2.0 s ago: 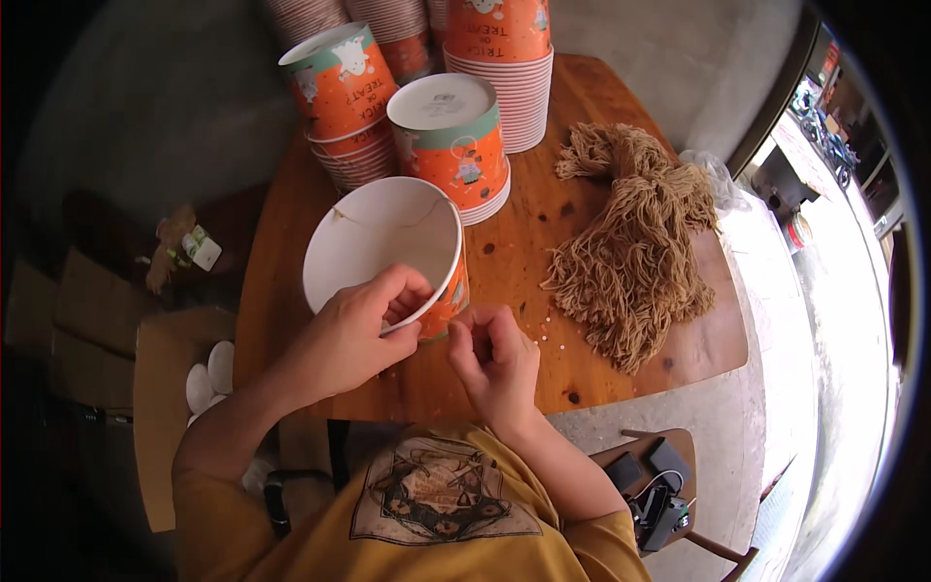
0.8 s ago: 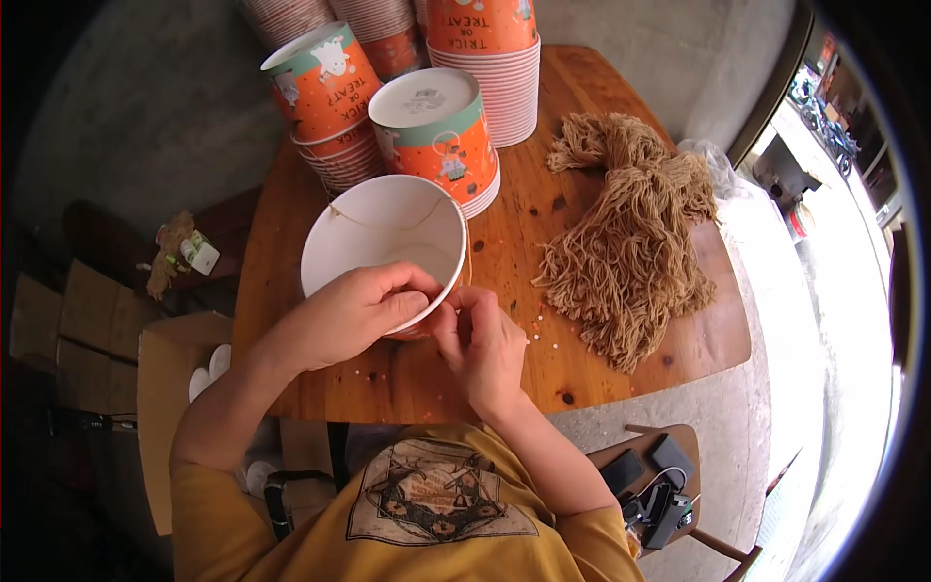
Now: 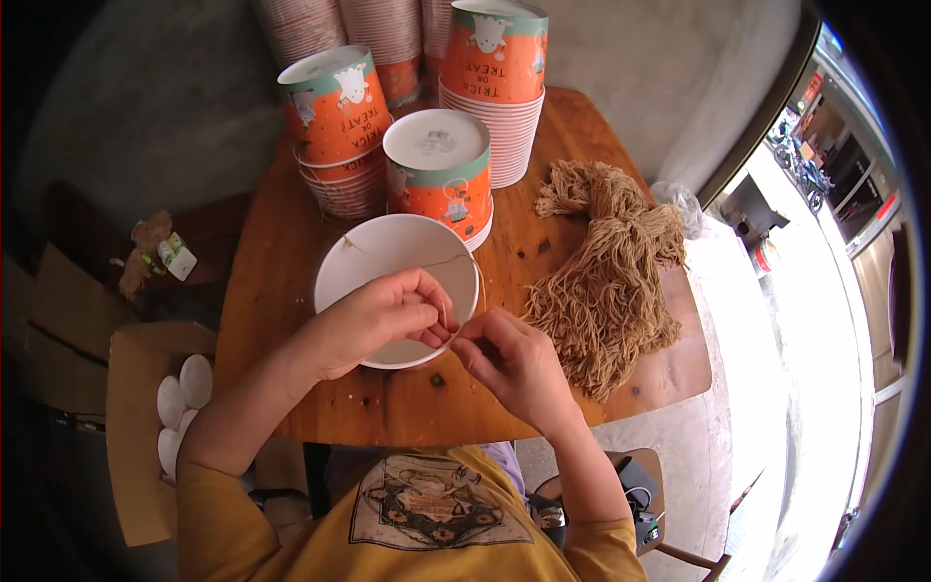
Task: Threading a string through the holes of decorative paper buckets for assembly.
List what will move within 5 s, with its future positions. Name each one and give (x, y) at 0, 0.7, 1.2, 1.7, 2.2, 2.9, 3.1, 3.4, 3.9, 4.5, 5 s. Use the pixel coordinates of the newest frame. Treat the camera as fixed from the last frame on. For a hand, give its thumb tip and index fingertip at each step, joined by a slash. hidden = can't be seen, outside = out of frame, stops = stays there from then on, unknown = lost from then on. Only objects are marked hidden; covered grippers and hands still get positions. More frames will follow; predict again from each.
orange Halloween paper bucket: (396, 291) (400, 288) (410, 289) (411, 285) (416, 285) (417, 289) (418, 290) (422, 290) (422, 292) (425, 296) (429, 300)
piece of tan twine: (477, 274) (468, 320) (468, 298) (487, 273) (491, 294) (489, 276) (496, 279) (497, 316) (486, 322) (499, 321) (499, 331)
left hand: (437, 309)/(442, 308) (461, 318)/(466, 319) (475, 330)/(480, 329) (480, 318)/(484, 322) (481, 307)/(486, 309) (490, 318)/(489, 329) (490, 321)/(490, 328) (489, 313)/(492, 321) (481, 318)/(488, 312) (490, 325)/(491, 310) (486, 343)/(504, 317)
right hand: (459, 346)/(469, 341) (479, 335)/(484, 322) (465, 305)/(464, 292) (508, 311)/(519, 303) (509, 316)/(498, 304) (512, 301)/(513, 290) (510, 327)/(518, 311) (491, 346)/(500, 335) (484, 353)/(489, 333) (495, 342)/(508, 331) (494, 340)/(511, 335)

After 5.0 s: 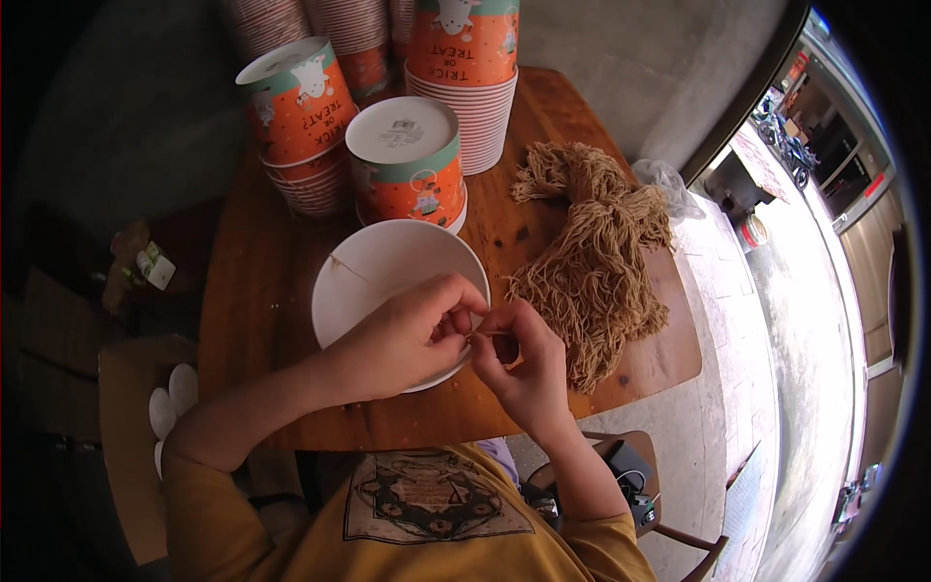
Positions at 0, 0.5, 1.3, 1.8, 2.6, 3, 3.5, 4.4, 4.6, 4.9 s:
left hand: (463, 344)/(480, 315) (455, 340)/(456, 325) (461, 337)/(458, 322) (471, 336)/(474, 305) (471, 343)/(474, 316) (445, 344)/(449, 332) (450, 344)/(447, 336) (456, 343)/(452, 334) (452, 341)/(447, 335) (449, 340)/(444, 333)

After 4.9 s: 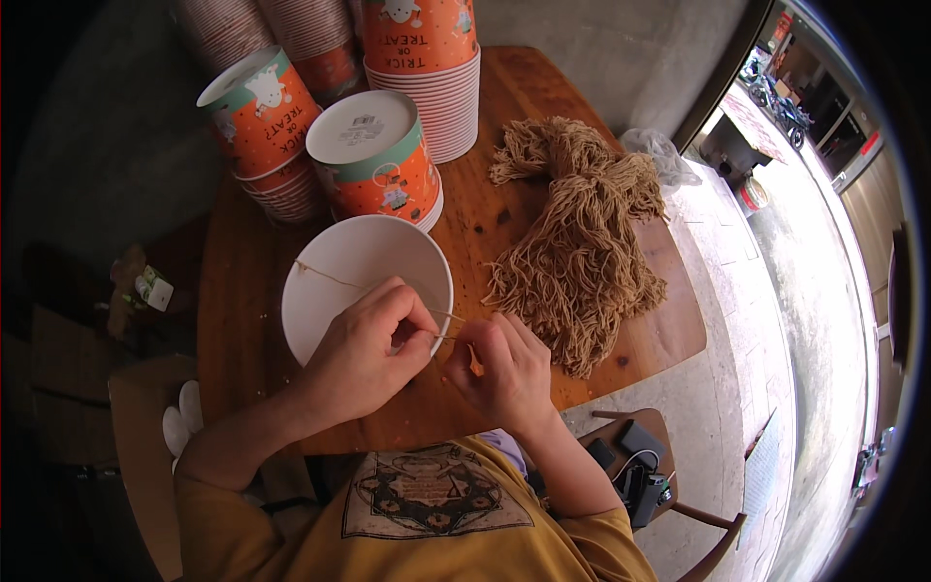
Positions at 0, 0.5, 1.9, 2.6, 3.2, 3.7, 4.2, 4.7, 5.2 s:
orange Halloween paper bucket: (367, 300) (367, 300) (375, 301) (375, 301) (367, 291) (171, 193) (243, 66) (257, 110) (257, 110)
piece of tan twine: (447, 316) (450, 313) (372, 303) (379, 299) (402, 278) hidden hidden hidden hidden
left hand: (424, 336)/(418, 330) (422, 335)/(419, 329) (367, 363)/(359, 355) (386, 374)/(374, 369) (373, 376)/(361, 366) (113, 326)/(99, 290) (227, 338)/(223, 317) (292, 328)/(290, 306) (386, 277)/(367, 235)
right hand: (462, 345)/(467, 335) (462, 352)/(476, 341) (394, 325)/(393, 312) (399, 295)/(399, 291) (442, 317)/(435, 297) (243, 170)/(256, 180) (287, 87)/(282, 98) (330, 219)/(318, 190) (377, 159)/(371, 147)

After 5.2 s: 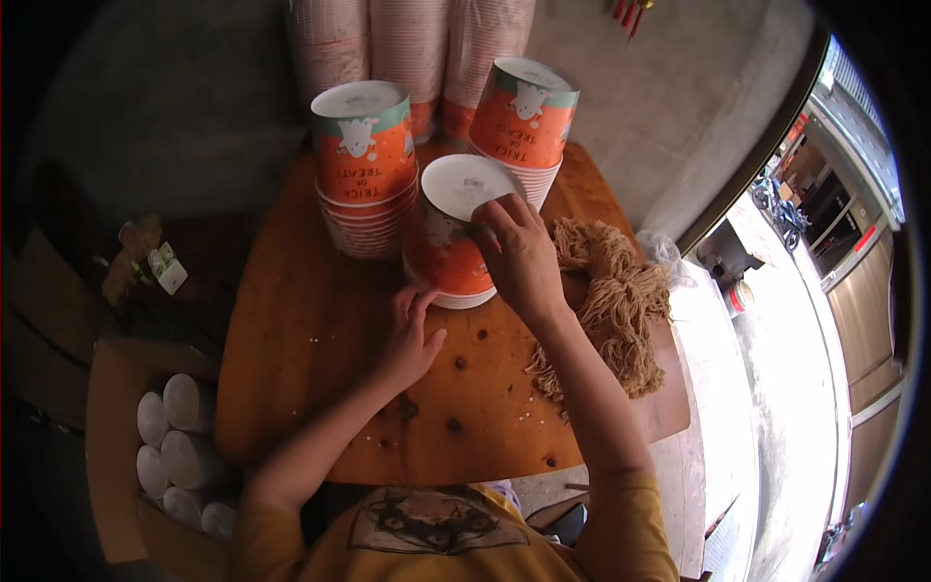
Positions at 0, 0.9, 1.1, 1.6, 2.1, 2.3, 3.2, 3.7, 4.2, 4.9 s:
orange Halloween paper bucket: (463, 223) (484, 224) (493, 202) (551, 208) (587, 225) (571, 233) (573, 253) stops
orange Halloween paper bucket: hidden (451, 301) (457, 283) (429, 219) (330, 276) (391, 342) (428, 336) stops
piece of tan twine: hidden hidden hidden hidden hidden hidden hidden (538, 380) (509, 393) (515, 424)
left hand: (442, 333)/(439, 293) (393, 281)/(399, 274) (395, 270)/(392, 257) (405, 219)/(422, 218) (209, 291)/(213, 272) (337, 385)/(340, 375) (411, 411)/(421, 402) (476, 487)/(468, 440) (439, 461)/(456, 462) (404, 459)/(403, 446)
right hand: (484, 235)/(484, 224) (518, 232)/(527, 219) (536, 225)/(547, 211) (617, 278)/(637, 271) (618, 289)/(612, 283) (601, 285)/(593, 279) (581, 338)/(586, 337) (477, 451)/(477, 449) (477, 429)/(474, 432) (436, 457)/(440, 447)

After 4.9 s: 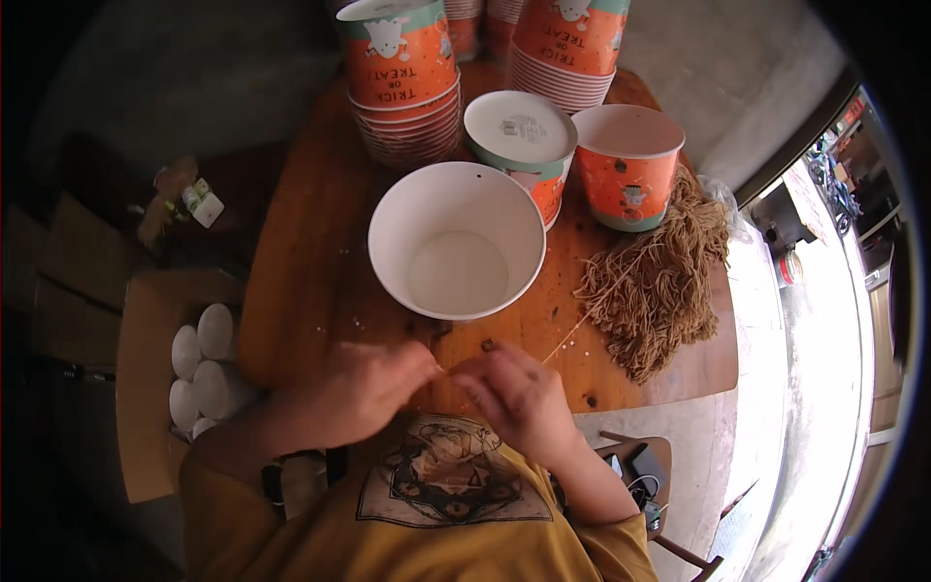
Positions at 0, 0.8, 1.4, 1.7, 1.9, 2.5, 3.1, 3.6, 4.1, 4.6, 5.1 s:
orange Halloween paper bucket: (457, 242) (435, 257) (439, 262) (441, 268) (453, 267) (460, 268) (463, 271) (465, 275) (466, 274) (468, 266) (482, 265)
piece of tan twine: (556, 349) (572, 328) (569, 326) (570, 327) (516, 327) (530, 291) (548, 296) (543, 328) stops
left hand: (426, 381)/(426, 365) (455, 319)/(467, 285) (471, 319)/(485, 310) (496, 319)/(493, 317) (491, 305)/(492, 295) (517, 312)/(528, 286) (543, 326)/(542, 329) (545, 319)/(543, 329) (539, 313)/(542, 311) (534, 325)/(542, 301) (531, 328)/(531, 316)
right hand: (463, 380)/(468, 369) (492, 320)/(503, 318) (495, 324)/(508, 321) (499, 337)/(517, 334) (527, 329)/(542, 312) (525, 305)/(520, 306) (560, 267)/(552, 257) (543, 348)/(552, 343) (522, 346)/(533, 332) (539, 336)/(549, 317) (540, 330)/(551, 328)

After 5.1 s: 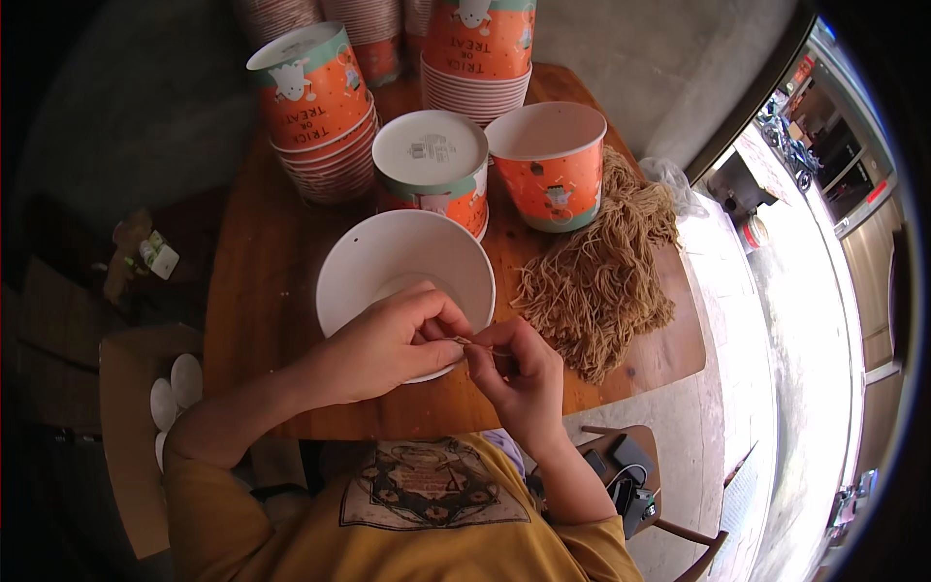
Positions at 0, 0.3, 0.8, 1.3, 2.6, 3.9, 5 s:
orange Halloween paper bucket: (404, 292) (404, 289) (405, 288) (405, 287) (407, 287) (410, 291) (415, 311)
piece of tan twine: (473, 345) (476, 348) (463, 347) (468, 341) (472, 339) (465, 357) (378, 324)
left hand: (455, 350)/(455, 337) (458, 354)/(453, 343) (451, 349)/(449, 336) (453, 346)/(455, 308) (463, 343)/(468, 312) (453, 345)/(451, 337) (364, 348)/(355, 339)
right hand: (468, 349)/(479, 346) (465, 355)/(483, 345) (464, 359)/(481, 354) (466, 351)/(484, 346) (477, 344)/(484, 341) (474, 365)/(483, 351) (396, 311)/(405, 303)

